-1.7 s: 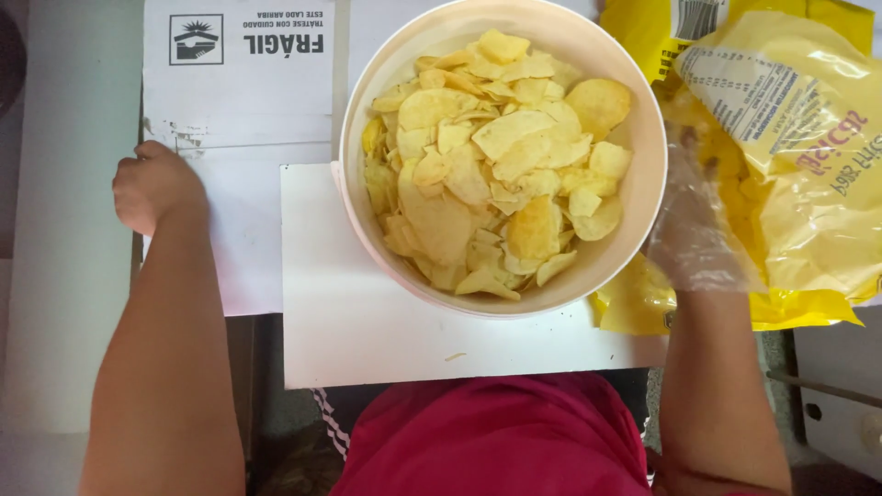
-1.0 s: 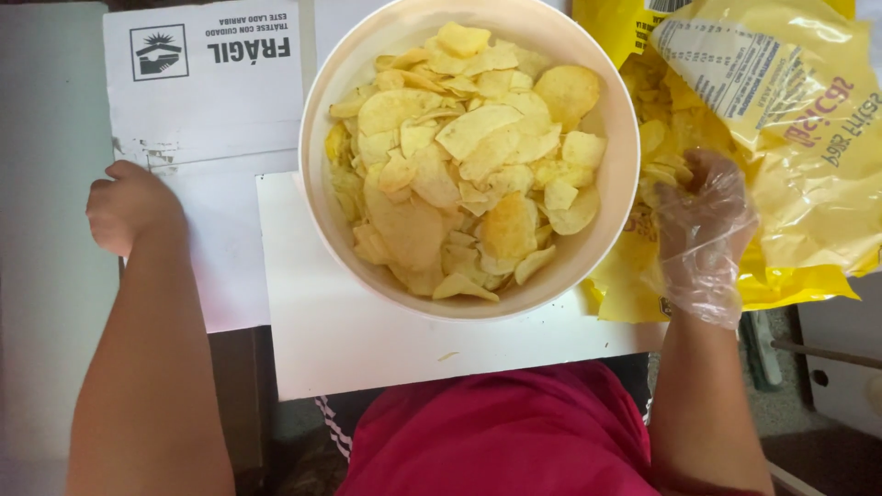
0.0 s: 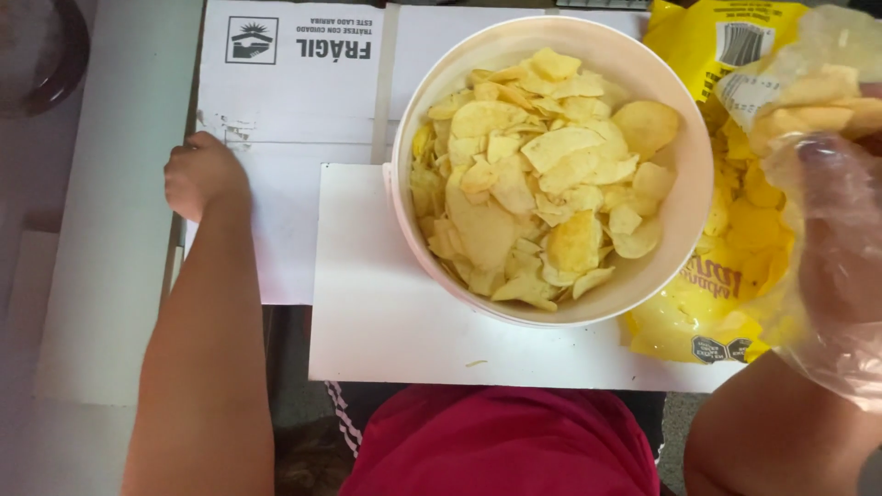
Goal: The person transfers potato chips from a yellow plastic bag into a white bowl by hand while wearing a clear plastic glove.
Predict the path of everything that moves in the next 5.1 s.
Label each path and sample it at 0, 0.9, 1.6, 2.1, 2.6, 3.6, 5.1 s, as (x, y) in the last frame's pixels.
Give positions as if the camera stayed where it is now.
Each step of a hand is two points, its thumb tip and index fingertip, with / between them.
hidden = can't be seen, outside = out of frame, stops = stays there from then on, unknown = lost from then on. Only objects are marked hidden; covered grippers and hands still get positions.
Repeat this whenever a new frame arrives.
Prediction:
handful of potato chips: (816, 105) (500, 183) stops
large oval potato chip: hidden hidden hidden (804, 197) (590, 127) (585, 136) (585, 136)
right hand: (802, 141)/(787, 81) (773, 207)/(771, 159) (751, 216)/(744, 235) (812, 202)/(832, 220) (663, 161)/(651, 143) (660, 222)/(673, 233) (619, 181)/(594, 125)

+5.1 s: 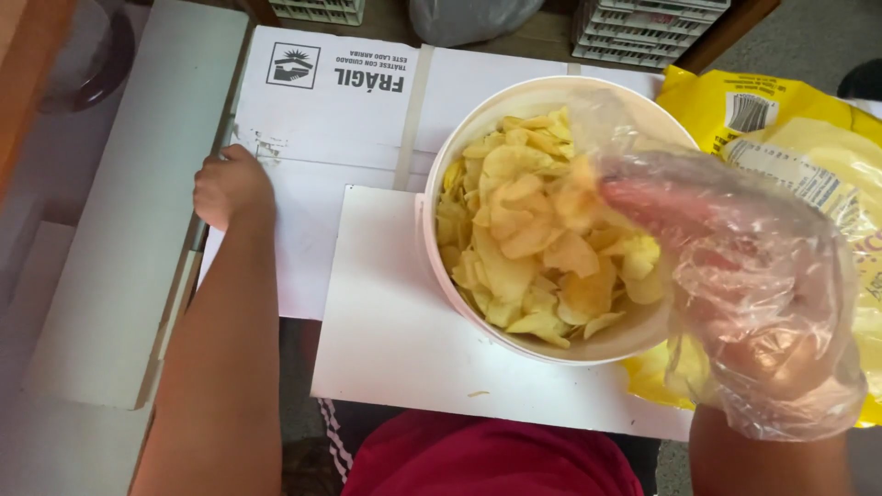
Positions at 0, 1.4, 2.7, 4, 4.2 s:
round potato chip: hidden hidden hidden (578, 208) (571, 231)
right hand: (654, 226)/(636, 175) (670, 316)/(690, 302) (691, 254)/(719, 240) (606, 216)/(628, 212) (757, 281)/(741, 215)

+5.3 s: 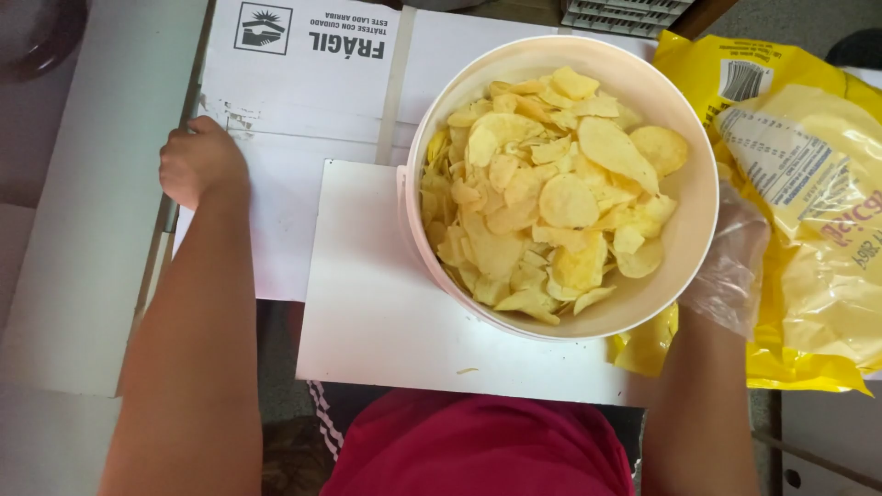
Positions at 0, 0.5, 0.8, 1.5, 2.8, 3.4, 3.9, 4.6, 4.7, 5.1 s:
potato chip with browned edge: hidden hidden hidden hidden hidden hidden hidden (709, 236) (720, 228) (739, 208)
left hand: (190, 130)/(196, 149) (183, 132)/(200, 152) (183, 130)/(199, 150) (182, 131)/(200, 151) (178, 126)/(197, 151) (182, 131)/(187, 151) (172, 130)/(188, 154) stops
right hand: (693, 186)/(694, 205) (728, 264)/(725, 249) (681, 259)/(692, 261) (731, 250)/(719, 282) (660, 268)/(646, 235) (634, 259)/(644, 250) (668, 257)/(666, 275) (669, 243)/(703, 237) (667, 249)/(723, 226) (648, 284)/(689, 261)

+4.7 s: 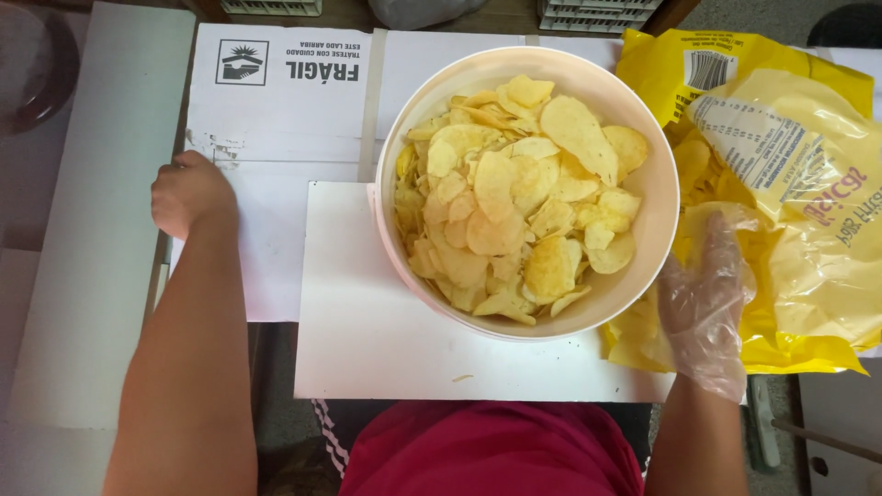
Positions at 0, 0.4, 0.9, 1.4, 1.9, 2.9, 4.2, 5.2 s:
potato chip with browned edge: (717, 216) (726, 196) (564, 203) stops
long curved potato chip: hidden hidden hidden hidden hidden hidden (604, 221) (646, 216)
right hand: (664, 241)/(718, 214) (642, 278)/(677, 253) (558, 316)/(602, 204) (666, 281)/(677, 209) (638, 228)/(679, 175) (661, 242)/(676, 220) (590, 336)/(625, 218) (669, 282)/(681, 266)

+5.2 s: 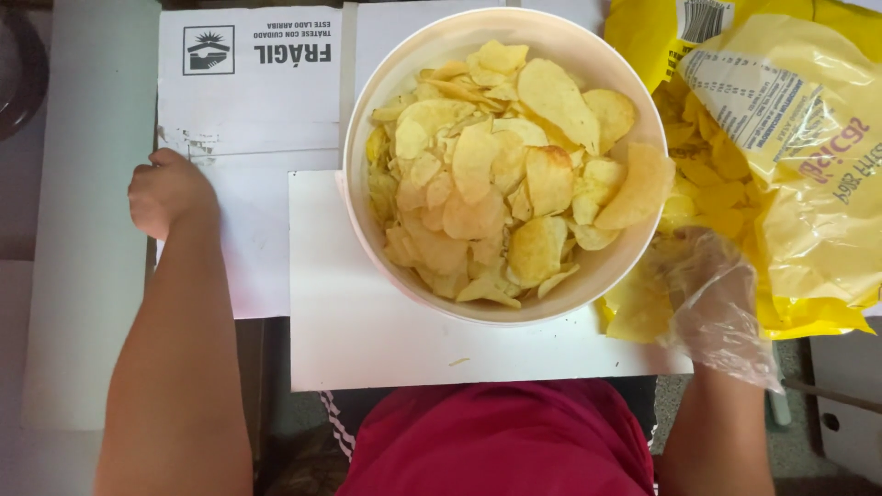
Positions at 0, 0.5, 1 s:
long curved potato chip: (638, 187) (638, 187) (586, 174)
right hand: (666, 255)/(679, 238) (743, 225)/(731, 221) (636, 180)/(639, 187)

